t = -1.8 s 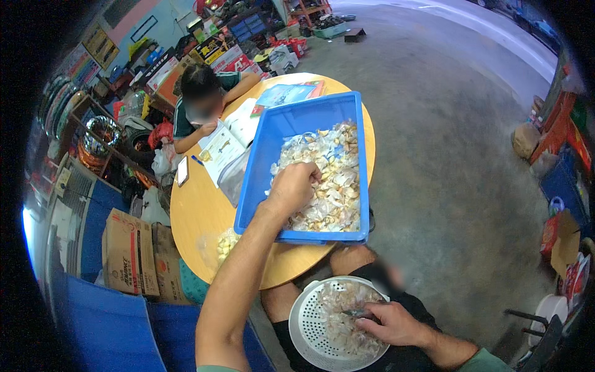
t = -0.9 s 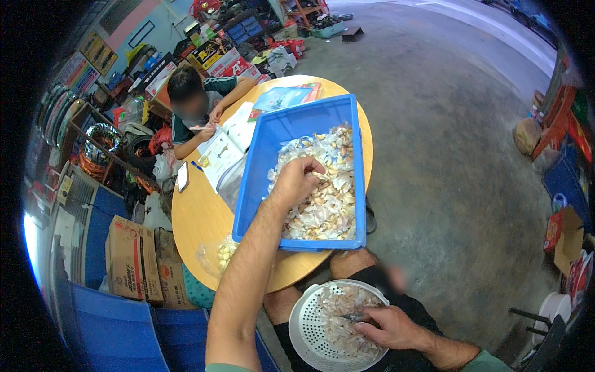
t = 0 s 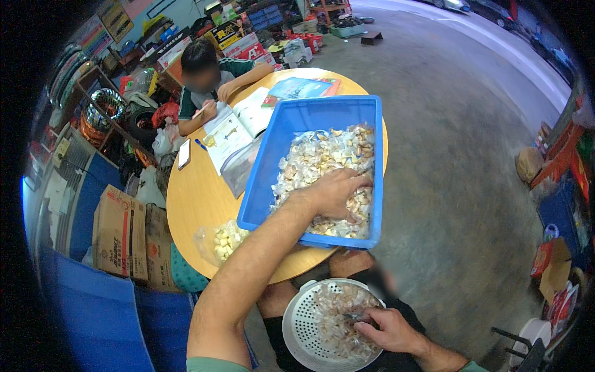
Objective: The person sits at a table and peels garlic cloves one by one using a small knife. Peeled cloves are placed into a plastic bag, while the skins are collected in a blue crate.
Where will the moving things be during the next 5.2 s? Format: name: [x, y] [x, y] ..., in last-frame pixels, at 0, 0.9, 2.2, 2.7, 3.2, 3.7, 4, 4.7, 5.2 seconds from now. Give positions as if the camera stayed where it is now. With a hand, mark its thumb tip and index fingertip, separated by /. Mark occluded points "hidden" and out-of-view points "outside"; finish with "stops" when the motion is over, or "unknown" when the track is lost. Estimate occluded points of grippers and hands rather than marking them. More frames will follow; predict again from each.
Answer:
small knife: [358, 317] [360, 316] [356, 315] [352, 310] [358, 314] [354, 310] [371, 309] [351, 347] [349, 342]
garlic clove: hidden hidden hidden hidden [301, 159] [276, 172] [291, 254] [320, 345] [334, 351]
left hand: [350, 216]/[369, 179] [328, 168]/[335, 154] [344, 173]/[343, 169] [321, 152]/[319, 153] [305, 154]/[308, 155] [278, 175]/[281, 159] [289, 257]/[297, 251] [321, 350]/[319, 337] [340, 353]/[330, 344]
right hand: [357, 327]/[361, 323] [356, 326]/[359, 320] [353, 324]/[356, 318] [351, 323]/[352, 316] [353, 326]/[358, 322] [352, 321]/[354, 313] [357, 318]/[354, 310] [352, 359]/[354, 348] [343, 355]/[351, 346]

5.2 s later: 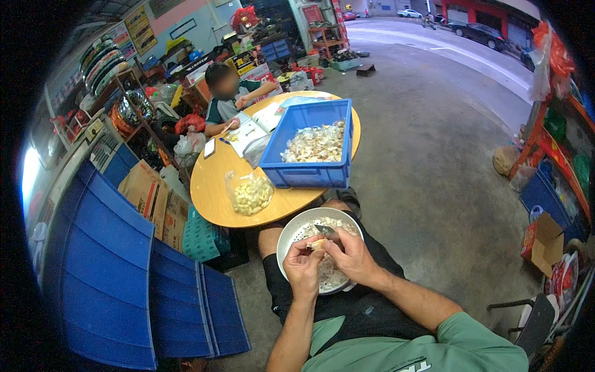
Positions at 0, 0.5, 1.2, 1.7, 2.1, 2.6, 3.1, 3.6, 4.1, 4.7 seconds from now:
small knife: [328, 232] [327, 237] [324, 240] [328, 249] [332, 247] [332, 249] [326, 254] [331, 250] [328, 242] [330, 243]
left hand: [322, 246]/[314, 239] [322, 248]/[314, 242] [305, 249]/[308, 239] [312, 252]/[317, 241] [316, 250]/[318, 240] [316, 251]/[318, 242] [311, 246]/[315, 239] [301, 246]/[306, 240] [309, 248]/[316, 241] [312, 250]/[317, 246]
right hand: [324, 243]/[331, 244] [325, 244]/[332, 247] [324, 252]/[335, 246] [325, 256]/[336, 247] [327, 253]/[339, 244] [328, 254]/[338, 246] [326, 261]/[333, 253] [330, 258]/[340, 250] [325, 255]/[337, 246] [327, 254]/[341, 246]

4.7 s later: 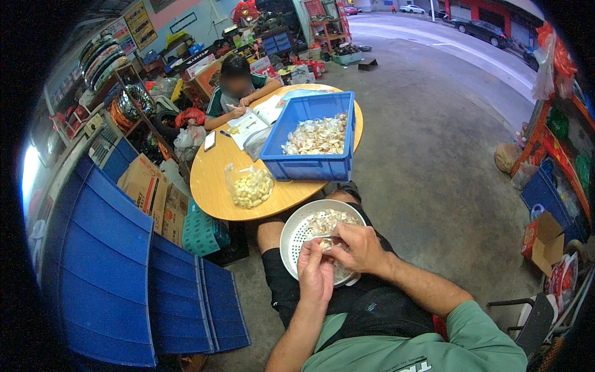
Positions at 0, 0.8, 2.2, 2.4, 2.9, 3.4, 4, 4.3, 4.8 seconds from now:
small knife: [332, 237] [330, 238] [332, 237] [330, 237] [331, 240] [329, 250] [332, 231] [328, 238] [331, 244]
garlic clove: [325, 245] [325, 244] [318, 240] [321, 242] [321, 240] [315, 239] [314, 239] [320, 245] [321, 247]
left hand: [314, 244]/[318, 240] [315, 243]/[320, 239] [313, 244]/[320, 234] [315, 243]/[324, 234] [314, 242]/[323, 234] [303, 238]/[316, 232] [309, 241]/[313, 230] [318, 248]/[319, 237] [318, 251]/[321, 239]
right hand: [329, 248]/[343, 240] [329, 248]/[340, 243] [333, 246]/[342, 240] [329, 247]/[340, 241] [330, 244]/[341, 240] [329, 257]/[333, 248] [334, 242]/[342, 235] [328, 251]/[338, 241] [329, 253]/[339, 243]

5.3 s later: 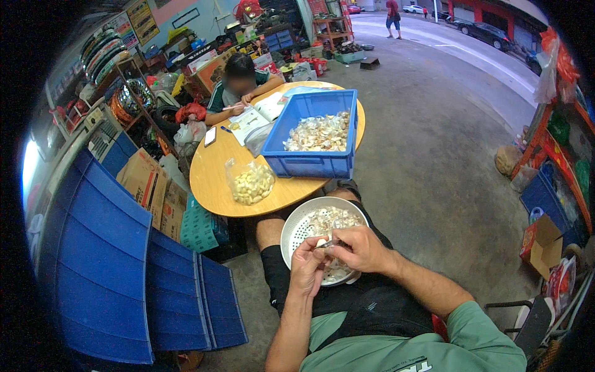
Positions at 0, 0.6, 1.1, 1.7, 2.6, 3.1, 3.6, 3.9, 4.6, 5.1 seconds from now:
small knife: [332, 244] [337, 236] [333, 237] [333, 238] [334, 242] [338, 224] [335, 240] stops
left hand: [319, 250]/[324, 238] [305, 240]/[313, 227] [313, 242]/[318, 230] [313, 246]/[316, 237] [308, 243]/[310, 234] [316, 243]/[309, 229] [324, 246]/[317, 233] [322, 245]/[315, 233] [323, 248]/[316, 238] [325, 250]/[315, 240]
right hand: [329, 252]/[339, 245] [334, 247]/[344, 241] [331, 245]/[343, 240] [331, 246]/[345, 246] [333, 251]/[345, 248] [344, 237]/[351, 231] [334, 248]/[342, 239] stops

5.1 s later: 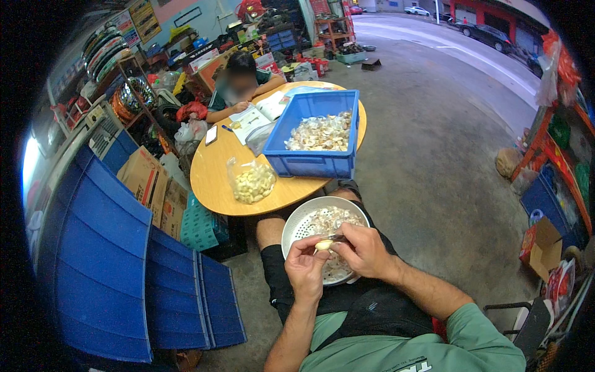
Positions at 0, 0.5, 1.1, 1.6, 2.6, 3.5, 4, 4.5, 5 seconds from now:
small knife: [337, 238] [335, 241] [336, 236] [337, 236] [335, 239] [336, 241] [339, 235] [340, 222] [330, 230]
garlic clove: [324, 245] [323, 247] [320, 243] [325, 243] [324, 243] [324, 244] [315, 243] [309, 237] [240, 186]
left hand: [326, 250]/[317, 239] [328, 252]/[317, 241] [324, 247]/[317, 234] [327, 248]/[317, 235] [321, 247]/[315, 239] [324, 249]/[317, 243] [311, 246]/[311, 237] [306, 238]/[306, 228] [244, 186]/[242, 181]
right hand: [333, 246]/[345, 242] [334, 249]/[344, 247] [337, 246]/[345, 240] [333, 245]/[345, 241] [331, 250]/[340, 242] [332, 250]/[342, 244] [338, 242]/[347, 239] [348, 234]/[352, 228] [339, 237]/[342, 231]

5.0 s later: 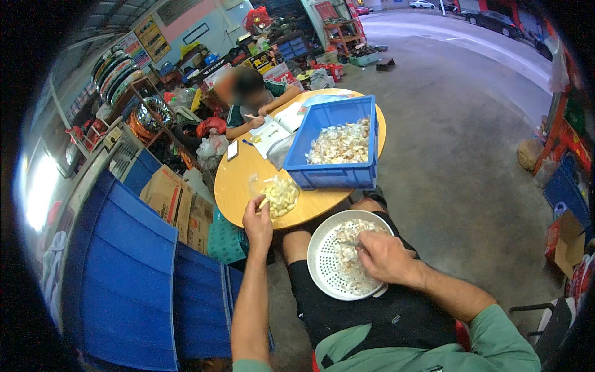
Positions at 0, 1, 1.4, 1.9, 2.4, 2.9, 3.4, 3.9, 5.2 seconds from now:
left hand: [267, 203]/[264, 198] [307, 148]/[310, 145] [352, 167]/[358, 146] [355, 175]/[362, 158] [347, 145]/[347, 140] [337, 133]/[336, 132] [351, 150]/[359, 138] [359, 152]/[359, 153] [349, 158]/[351, 158]

